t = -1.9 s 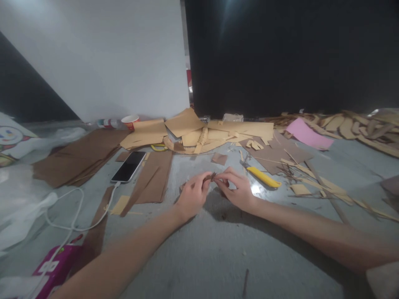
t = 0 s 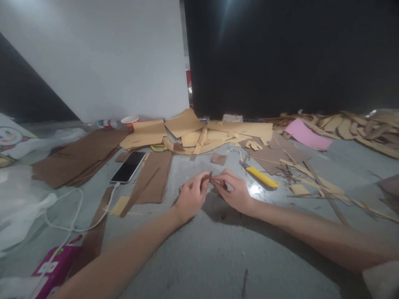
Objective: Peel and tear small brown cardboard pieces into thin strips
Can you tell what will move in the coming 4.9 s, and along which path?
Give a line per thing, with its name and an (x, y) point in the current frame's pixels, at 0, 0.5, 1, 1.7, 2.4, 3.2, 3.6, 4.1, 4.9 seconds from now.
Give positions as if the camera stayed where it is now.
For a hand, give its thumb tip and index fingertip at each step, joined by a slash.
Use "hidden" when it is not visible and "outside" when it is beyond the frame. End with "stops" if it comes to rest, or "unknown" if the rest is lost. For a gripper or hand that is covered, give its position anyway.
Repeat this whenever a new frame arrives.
long brown cardboard strip: (210, 176) (210, 177) (211, 176) (210, 176) (212, 176) (213, 177) (212, 176) (213, 177) (175, 181)
square brown cardboard piece: (218, 159) (218, 159) (218, 159) (218, 159) (218, 159) (218, 159) (218, 159) (218, 159) (215, 167)
right hand: (215, 182)/(210, 183) (214, 180)/(213, 184) (215, 182)/(212, 183) (216, 178)/(215, 176) (214, 178)/(214, 179) (215, 177)/(214, 181) (215, 180)/(214, 181) (213, 180)/(212, 184) (219, 171)/(215, 171)

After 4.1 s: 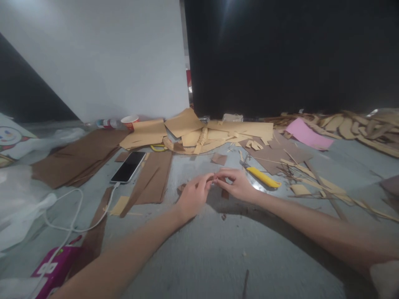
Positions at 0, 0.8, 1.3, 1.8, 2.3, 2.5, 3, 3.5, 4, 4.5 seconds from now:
long brown cardboard strip: (213, 177) (175, 181) stops
square brown cardboard piece: (219, 159) (216, 167) (213, 175) (212, 177) (213, 178) (213, 177) (212, 176) (211, 177) stops
left hand: (210, 182)/(213, 174) (200, 179)/(210, 174) (207, 182)/(214, 180) (211, 183)/(211, 172) (211, 184)/(211, 172) (210, 184)/(211, 172) (209, 181)/(210, 171) stops
right hand: (213, 180)/(213, 184) (220, 171)/(215, 170) (216, 175)/(218, 172) (216, 180)/(218, 174) (216, 181)/(217, 175) (215, 180)/(219, 172) (216, 177)/(219, 178) (216, 177)/(215, 178) (218, 179)/(214, 183) (222, 179)/(214, 181)

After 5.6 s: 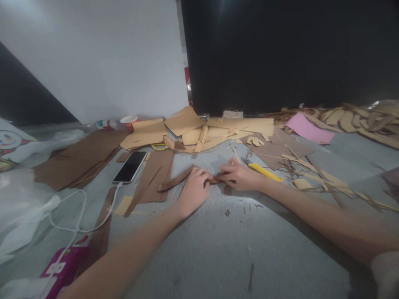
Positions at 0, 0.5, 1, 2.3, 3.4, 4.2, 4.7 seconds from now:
square brown cardboard piece: (214, 180) (214, 179) (213, 179) (211, 179) (215, 176) (217, 174) (217, 172)
left hand: (206, 181)/(213, 183) (203, 184)/(213, 184) (202, 185)/(214, 184) (204, 184)/(209, 182) (209, 177)/(213, 179) (212, 185)/(217, 178) (211, 187)/(217, 179)
right hand: (224, 178)/(217, 181) (226, 179)/(216, 180) (225, 180)/(214, 179) (221, 181)/(214, 179) (219, 175)/(224, 180) (216, 172)/(222, 175) (220, 166)/(221, 171)

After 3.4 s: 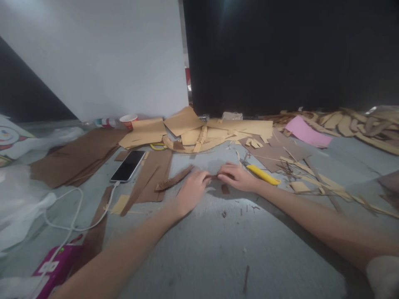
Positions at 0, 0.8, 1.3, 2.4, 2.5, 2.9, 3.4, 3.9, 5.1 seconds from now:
left hand: (208, 178)/(211, 180) (210, 186)/(215, 179) (209, 188)/(215, 180) (210, 188)/(216, 179) (209, 189)/(216, 180) (209, 189)/(216, 181) (209, 187)/(216, 181) (209, 187)/(215, 180) (204, 185)/(213, 179)
right hand: (218, 176)/(222, 181) (214, 173)/(220, 176) (219, 167)/(220, 172) (216, 175)/(218, 173) (216, 175)/(217, 174) (218, 176)/(217, 179) (227, 178)/(219, 182) (225, 179)/(220, 184) (212, 183)/(216, 183)

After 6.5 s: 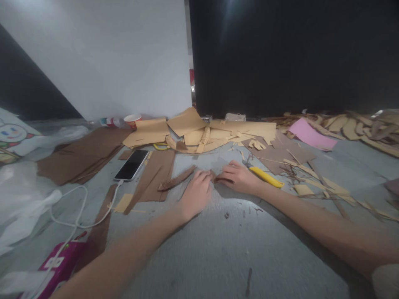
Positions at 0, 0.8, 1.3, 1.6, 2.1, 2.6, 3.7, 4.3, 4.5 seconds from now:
left hand: (208, 184)/(215, 177) (210, 186)/(219, 180) (211, 186)/(220, 179) (210, 187)/(220, 179) (211, 188)/(220, 182) (214, 189)/(220, 185) (213, 188)/(221, 181) stops
right hand: (219, 180)/(217, 181) (221, 177)/(223, 180) (222, 176)/(225, 179) (222, 176)/(225, 179) (222, 176)/(225, 178) (222, 175)/(226, 179) (228, 174)/(228, 180) (220, 175)/(226, 181) (220, 175)/(224, 181)

